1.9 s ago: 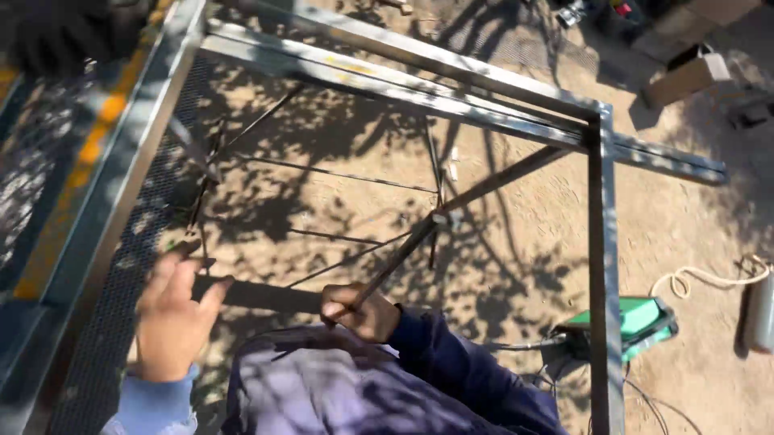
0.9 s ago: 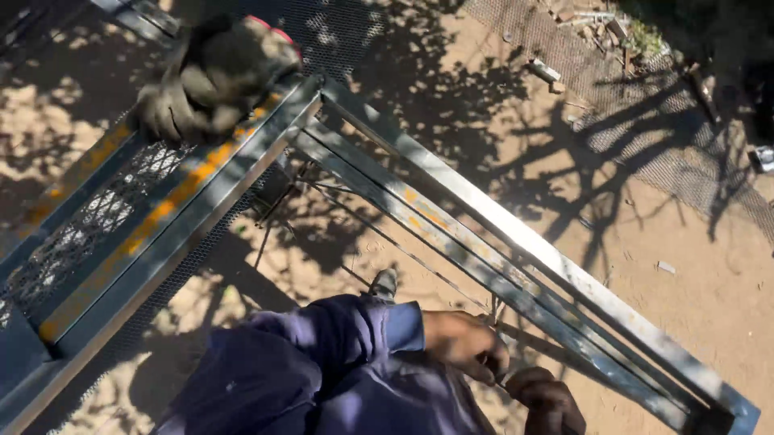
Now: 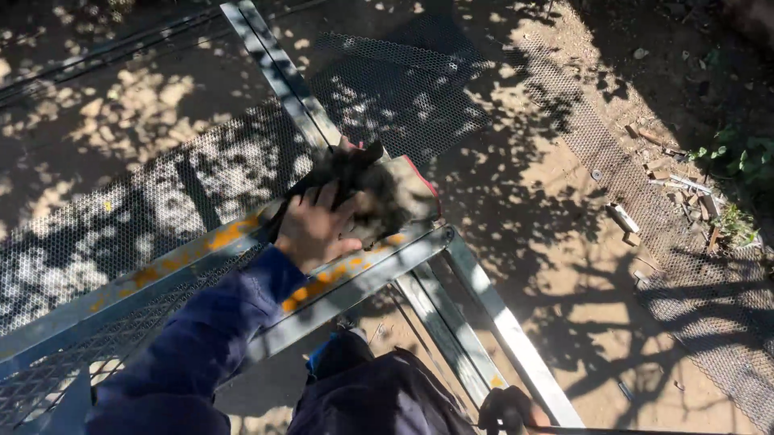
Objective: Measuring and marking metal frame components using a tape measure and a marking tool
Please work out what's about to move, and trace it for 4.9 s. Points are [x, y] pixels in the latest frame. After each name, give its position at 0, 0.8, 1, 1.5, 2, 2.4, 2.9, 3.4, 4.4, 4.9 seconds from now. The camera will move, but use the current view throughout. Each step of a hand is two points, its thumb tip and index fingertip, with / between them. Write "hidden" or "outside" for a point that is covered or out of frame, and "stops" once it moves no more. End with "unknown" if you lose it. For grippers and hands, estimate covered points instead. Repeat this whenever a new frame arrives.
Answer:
long pointed metal scribe rod: [593, 431] [457, 355] [477, 382] outside outside outside outside outside outside outside
left hand: [359, 246]/[361, 196] [390, 343]/[417, 323] outside outside outside outside outside unknown
right hand: [502, 383]/[482, 393] [434, 429]/[425, 414] outside outside outside outside outside outside outside outside

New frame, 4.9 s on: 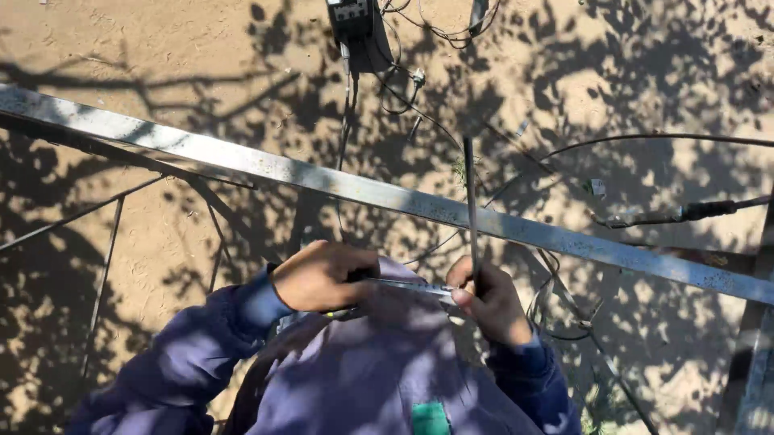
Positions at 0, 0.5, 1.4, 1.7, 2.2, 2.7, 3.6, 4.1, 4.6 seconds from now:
long pointed metal scribe rod: [472, 215] [545, 301] [324, 117] [322, 114] [387, 98] [469, 240] [430, 225] [457, 255] [466, 257]
yellow and black tape measure: [345, 294] [267, 256] [214, 152] [231, 141] [228, 138] [221, 131] [228, 139] stops
left hand: [380, 287]/[384, 276] [306, 239]/[299, 244] [244, 142]/[239, 132] [253, 152]/[246, 142] [266, 140]/[250, 130] [250, 120]/[235, 141] [262, 144]/[249, 139] [263, 146]/[252, 142] [256, 147]/[253, 144]
right hand: [449, 290]/[451, 280] [435, 274]/[427, 260] [348, 169]/[354, 165] [352, 169]/[356, 165] [373, 154]/[376, 161] [452, 180]/[438, 154] [383, 170]/[386, 157] [387, 195]/[393, 184] [355, 196]/[365, 197]

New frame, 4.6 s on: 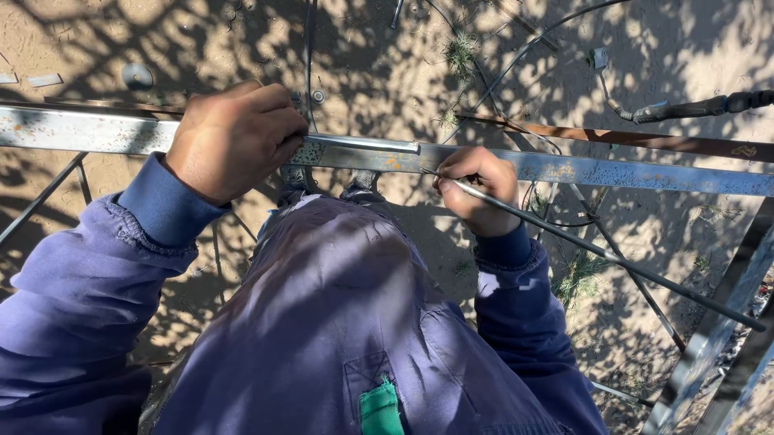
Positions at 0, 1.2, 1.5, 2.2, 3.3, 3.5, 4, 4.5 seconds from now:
long pointed metal scribe rod: [593, 249] [477, 221] [463, 227] [478, 243] [547, 226] [505, 234] [489, 235] [572, 247]
yellow and black tape measure: [260, 139] [252, 143] [232, 141] [116, 139] stops
left hand: [301, 137]/[297, 133] [297, 134]/[291, 122] [279, 140]/[268, 121] [356, 126]/[345, 131] [359, 127]/[351, 130] [356, 126]/[345, 135] [361, 138]/[350, 137] [372, 133]/[349, 135]
right hand: [440, 182]/[449, 180] [422, 148]/[423, 130] [409, 146]/[412, 138] [422, 130]/[419, 121] [463, 140]/[459, 121] [438, 144]/[438, 129] [420, 133]/[418, 124] [429, 169]/[437, 161]

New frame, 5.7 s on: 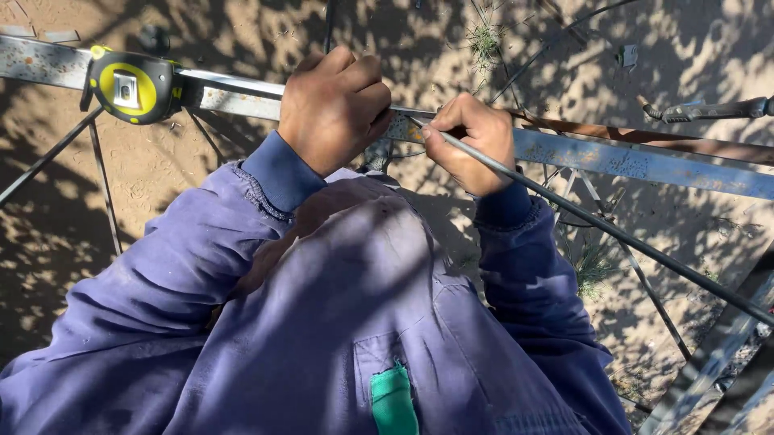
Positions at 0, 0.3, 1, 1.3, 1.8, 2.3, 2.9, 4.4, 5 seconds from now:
long pointed metal scribe rod: [593, 220] [591, 222] [593, 222] [609, 210] [574, 248] outside outside outside outside
yellow and black tape measure: [133, 87] [133, 89] [135, 90] [131, 89] [103, 93] [249, 274] outside outside outside
left hand: [392, 102]/[369, 105] [391, 99]/[368, 107] [401, 101]/[372, 108] [395, 94]/[375, 96] [72, 22]/[80, 31] [294, 289]/[292, 286] outside outside outside
right hand: [425, 128]/[441, 134] [426, 130]/[441, 133] [424, 138]/[439, 137] [515, 128]/[531, 128] [466, 173]/[480, 164] [355, 352]/[345, 324] outside outside outside

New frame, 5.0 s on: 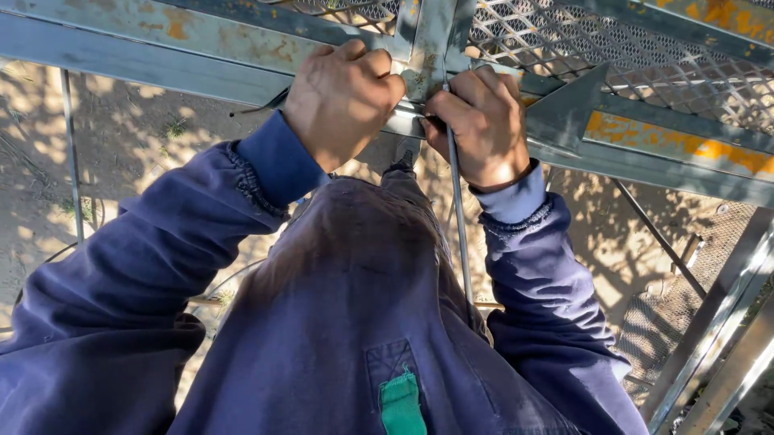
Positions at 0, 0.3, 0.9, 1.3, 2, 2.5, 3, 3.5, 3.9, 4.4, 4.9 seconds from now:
long pointed metal scribe rod: [458, 205] [461, 203] [458, 205] [457, 203] [456, 204] [535, 227] [591, 146] [621, 165] [622, 169] [636, 164] [554, 206]
yellow and black tape measure: [345, 106] [157, 49] [52, 21] [68, 25] [70, 26] [71, 28] [104, 27] [133, 35] [136, 32] [116, 33] [88, 21]
triangular metal square: [566, 111] [566, 111] [566, 111] [566, 111] [566, 111] [566, 111] [566, 111] [566, 111] [566, 111] [566, 111] [547, 109]
left hand: [372, 95]/[370, 108] [223, 72]/[225, 40] [384, 97]/[365, 103] [383, 94]/[366, 99] [386, 101]/[367, 101] [381, 97]/[368, 103] [392, 104]/[367, 109] [387, 99]/[371, 105] [390, 98]/[379, 105] [369, 86]/[364, 103] [357, 63]/[339, 26]
right hand: [430, 121]/[440, 113] [430, 120]/[440, 115] [421, 112]/[433, 105] [421, 112]/[432, 111] [421, 113]/[431, 109] [502, 112]/[478, 47] [468, 120]/[466, 118] [465, 118]/[462, 118] [463, 122]/[462, 120] [496, 107]/[486, 108] [529, 148]/[543, 150]

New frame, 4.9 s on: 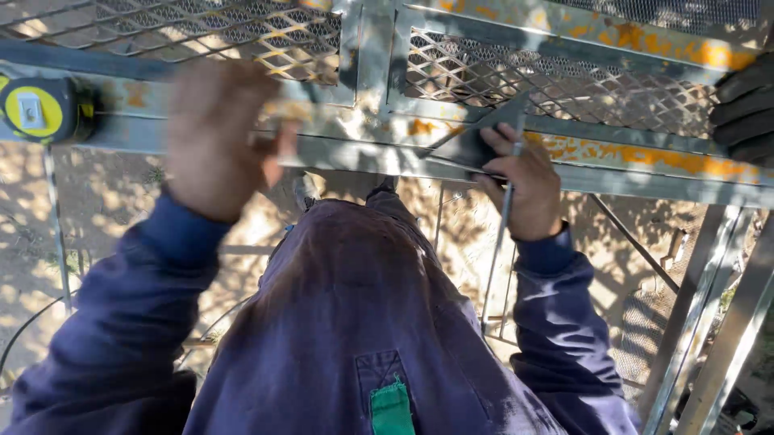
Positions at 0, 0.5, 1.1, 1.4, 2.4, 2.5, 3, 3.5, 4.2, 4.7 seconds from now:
long pointed metal scribe rod: [503, 224] [573, 256] [515, 272] [507, 274] [505, 274] [504, 273] [491, 279] [490, 274] [511, 301] [461, 285]
triangular metal square: [486, 135] [351, 133] [360, 129] [361, 126] [363, 122] [362, 121] [363, 119] [363, 115] [360, 108] [362, 120]
left hand: [294, 117]/[275, 88] [352, 181]/[333, 170] [356, 177]/[335, 166] [361, 176]/[341, 169] [360, 176]/[346, 170] [358, 176]/[346, 170] [361, 174]/[361, 160] [356, 162]/[359, 156] [359, 158]/[357, 148] [360, 165]/[358, 155]
right hand: [475, 173]/[487, 174] [451, 177]/[446, 157] [404, 172]/[404, 170] [402, 171]/[401, 172] [403, 171]/[399, 175] [401, 170]/[400, 177] [399, 170]/[400, 176] [398, 170]/[398, 168] [399, 216]/[393, 214] [389, 180]/[389, 181]

